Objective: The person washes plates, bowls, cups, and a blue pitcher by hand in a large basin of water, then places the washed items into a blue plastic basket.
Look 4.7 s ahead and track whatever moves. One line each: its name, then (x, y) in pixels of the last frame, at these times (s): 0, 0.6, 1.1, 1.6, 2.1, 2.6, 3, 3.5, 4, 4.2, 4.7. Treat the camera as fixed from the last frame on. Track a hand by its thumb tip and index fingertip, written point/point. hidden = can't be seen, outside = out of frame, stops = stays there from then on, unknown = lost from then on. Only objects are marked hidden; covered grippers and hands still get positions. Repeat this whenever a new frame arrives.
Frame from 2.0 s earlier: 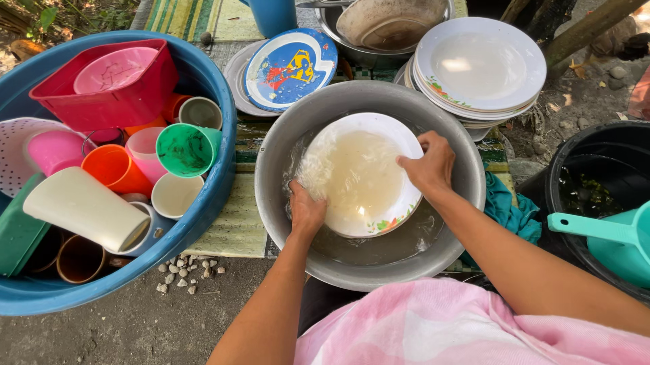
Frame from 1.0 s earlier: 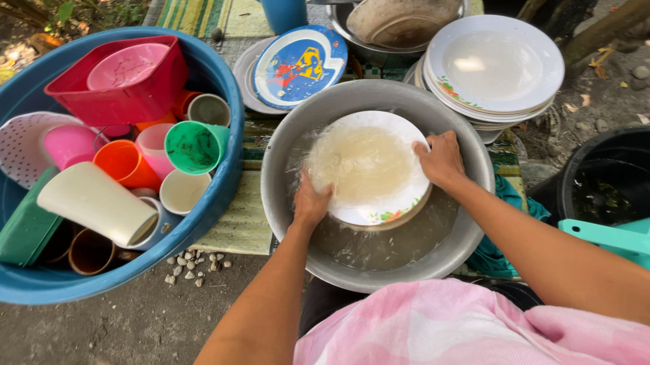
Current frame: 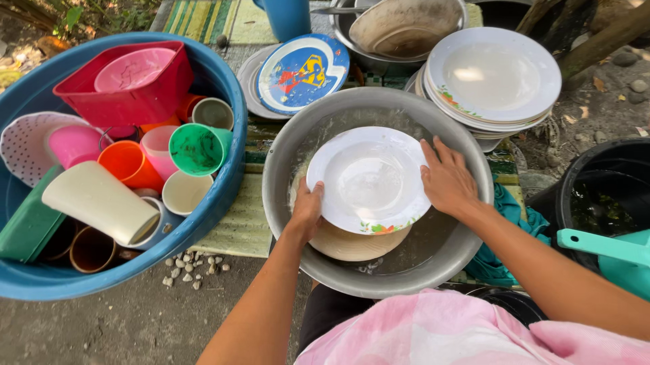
white plate with floral print: (371, 180) (389, 183) (388, 187) (379, 182) (376, 187) (372, 191) (365, 186) (370, 187) (370, 190) (383, 196) (361, 177)
left hand: (321, 182)/(318, 171) (337, 193)/(335, 183) (324, 168)/(341, 173) (329, 192)/(345, 191) (313, 183)/(332, 187) (313, 186)/(327, 195) (312, 185)/(310, 185) (319, 190)/(311, 186) (322, 192)/(311, 184) (329, 194)/(320, 188) (328, 193)/(309, 166)
right hand: (424, 170)/(426, 142) (360, 167)/(363, 137) (351, 182)/(345, 156) (352, 194)/(332, 173) (343, 204)/(334, 179) (349, 214)/(331, 190) (337, 240)/(330, 209) (355, 204)/(360, 196) (383, 196)/(389, 173) (349, 217)/(340, 189) (380, 185)/(373, 164)

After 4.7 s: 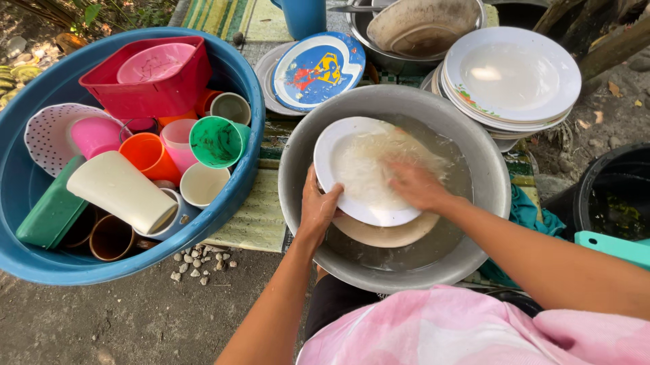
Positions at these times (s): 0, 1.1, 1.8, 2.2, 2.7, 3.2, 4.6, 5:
white plate with floral print: (373, 170) (350, 155) (350, 157) (359, 110) (446, 128) (533, 79) (445, 14) (445, 14)
beige plate with green patch: (388, 232) (388, 232) (388, 232) (388, 232) (388, 232) (388, 232) (324, 83) (362, 73)
left hand: (340, 185)/(321, 158) (331, 182)/(323, 181) (318, 175)/(311, 166) (319, 143)/(317, 138) (363, 148)/(363, 145) (344, 177)/(329, 168) (294, 102)/(292, 81) (332, 96)/(335, 72)
right hand: (391, 179)/(385, 158) (353, 219)/(351, 188) (410, 172)/(414, 144) (415, 166)/(421, 150) (435, 151)/(450, 137) (511, 133)/(497, 131) (392, 159)/(396, 147) (389, 154)/(388, 153)

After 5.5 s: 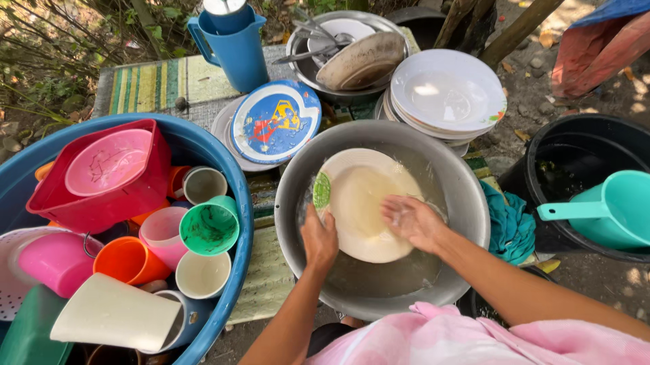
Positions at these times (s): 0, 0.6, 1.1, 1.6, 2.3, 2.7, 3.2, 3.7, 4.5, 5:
beige plate with green patch: (369, 205) (319, 156) (358, 139) (450, 109) (447, 89) stops
blue superhero plate: (275, 122) (275, 122) (275, 122) (275, 122) (268, 130) (259, 132) (248, 110) (257, 114) (366, 207) (378, 205)
plain pale lilac plate: (222, 134) (222, 134) (222, 134) (222, 134) (222, 134) (236, 104) (270, 105) (275, 109) (385, 155) (391, 151)
left hand: (328, 211)/(321, 202) (292, 176)/(281, 157) (300, 159)/(311, 154) (284, 170)/(283, 173) (276, 157)/(275, 162) (251, 160)/(261, 162) (248, 130)/(257, 115) (267, 150)/(274, 136) (334, 220)/(335, 219) (346, 222)/(322, 219)
right hand: (400, 198)/(389, 200) (406, 194)/(399, 185) (404, 163)/(402, 158) (474, 129)/(466, 131) (389, 184)/(385, 185) (392, 213)/(390, 217) (401, 223)/(398, 226) (391, 216)/(385, 218) (411, 212)/(419, 180) (418, 216)/(431, 179)

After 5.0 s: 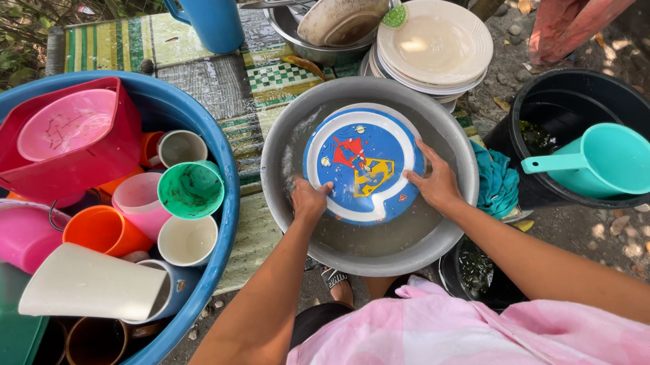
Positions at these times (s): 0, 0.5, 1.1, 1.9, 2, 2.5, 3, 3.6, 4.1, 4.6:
blue superhero plate: (364, 165) (358, 166) (367, 165) (372, 168) (368, 165) (358, 167) (366, 175) (365, 167) (362, 174) (320, 155)
plain pale lilac plate: (378, 107) hidden hidden hidden hidden hidden hidden hidden hidden (385, 170)
left hand: (331, 184)/(306, 183) (324, 178)/(311, 180) (308, 178)/(312, 189) (316, 183)/(319, 190) (309, 177)/(310, 188) (313, 177)/(307, 189) (315, 181)/(312, 194) (319, 185)/(309, 191) (315, 182)/(310, 184) (289, 166)/(284, 163)
right hand: (404, 175)/(417, 137) (397, 173)/(409, 137) (344, 172)/(345, 149) (329, 192)/(320, 165) (331, 206)/(316, 181) (384, 218)/(371, 182) (336, 193)/(336, 165) (390, 161)/(398, 124) (393, 179)/(416, 152) (403, 188)/(421, 158)

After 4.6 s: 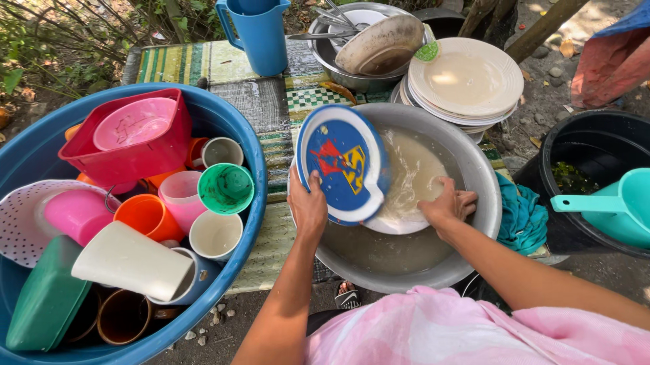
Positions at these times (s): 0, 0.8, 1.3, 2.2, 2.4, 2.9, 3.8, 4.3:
blue superhero plate: (342, 163) (341, 133) (326, 136) (462, 97) (454, 83) stops
plain pale lilac plate: (402, 185) (433, 154) (384, 180) (361, 197) (366, 202) (400, 207) (378, 180) (333, 156)
left hand: (313, 172)/(310, 169) (320, 142)/(313, 137) (297, 149)/(291, 150) (345, 181)/(336, 174) (338, 211)/(319, 169) (343, 205)/(338, 209) (355, 199)/(346, 190) (318, 186)/(309, 156)
right hand: (421, 207)/(442, 180) (481, 167)/(491, 156) (431, 187)/(438, 176) (479, 122)/(464, 124) (459, 134)/(450, 131) (404, 199)/(394, 171) (368, 207)/(364, 184) (400, 196)/(399, 182)

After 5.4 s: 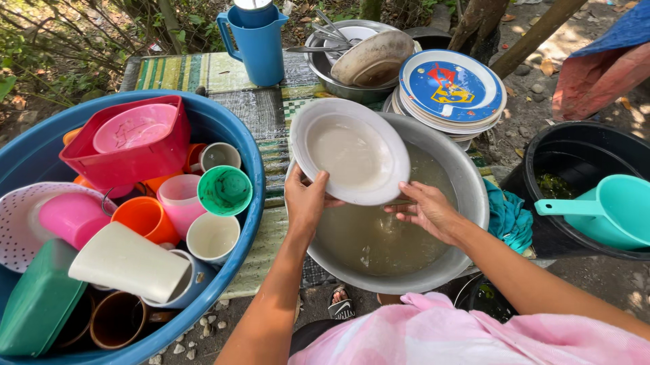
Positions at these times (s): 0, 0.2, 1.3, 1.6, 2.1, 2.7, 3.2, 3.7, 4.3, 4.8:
plain pale lilac plate: (350, 151) (380, 145) (451, 84) (452, 76) stops
blue plastic pitcher: (258, 49) (258, 49) (258, 49) (258, 49) (258, 49) (258, 49) (257, 50) (266, 62) (294, 91) (296, 87)
blue tumbler with lid and straw: (255, 11) (255, 11) (255, 11) (255, 11) (255, 11) (255, 11) (250, 19) (269, 45) (296, 72) (348, 56)
left hand: (326, 172)/(321, 162) (342, 160)/(350, 163) (382, 130)/(379, 144) (350, 127)/(345, 156) (293, 89)/(289, 89) (256, 62)/(257, 36) (259, 49)/(260, 44) (271, 81)/(274, 85) (279, 112)/(286, 114) (275, 95)/(279, 89)
right hand: (404, 186)/(397, 189) (424, 171)/(420, 167) (471, 113)/(451, 122) (419, 141)/(412, 141) (359, 121)/(352, 121) (334, 140)/(326, 115) (334, 141)/(323, 112) (322, 118)/(323, 93) (297, 93)/(314, 49) (391, 53)/(411, 45)

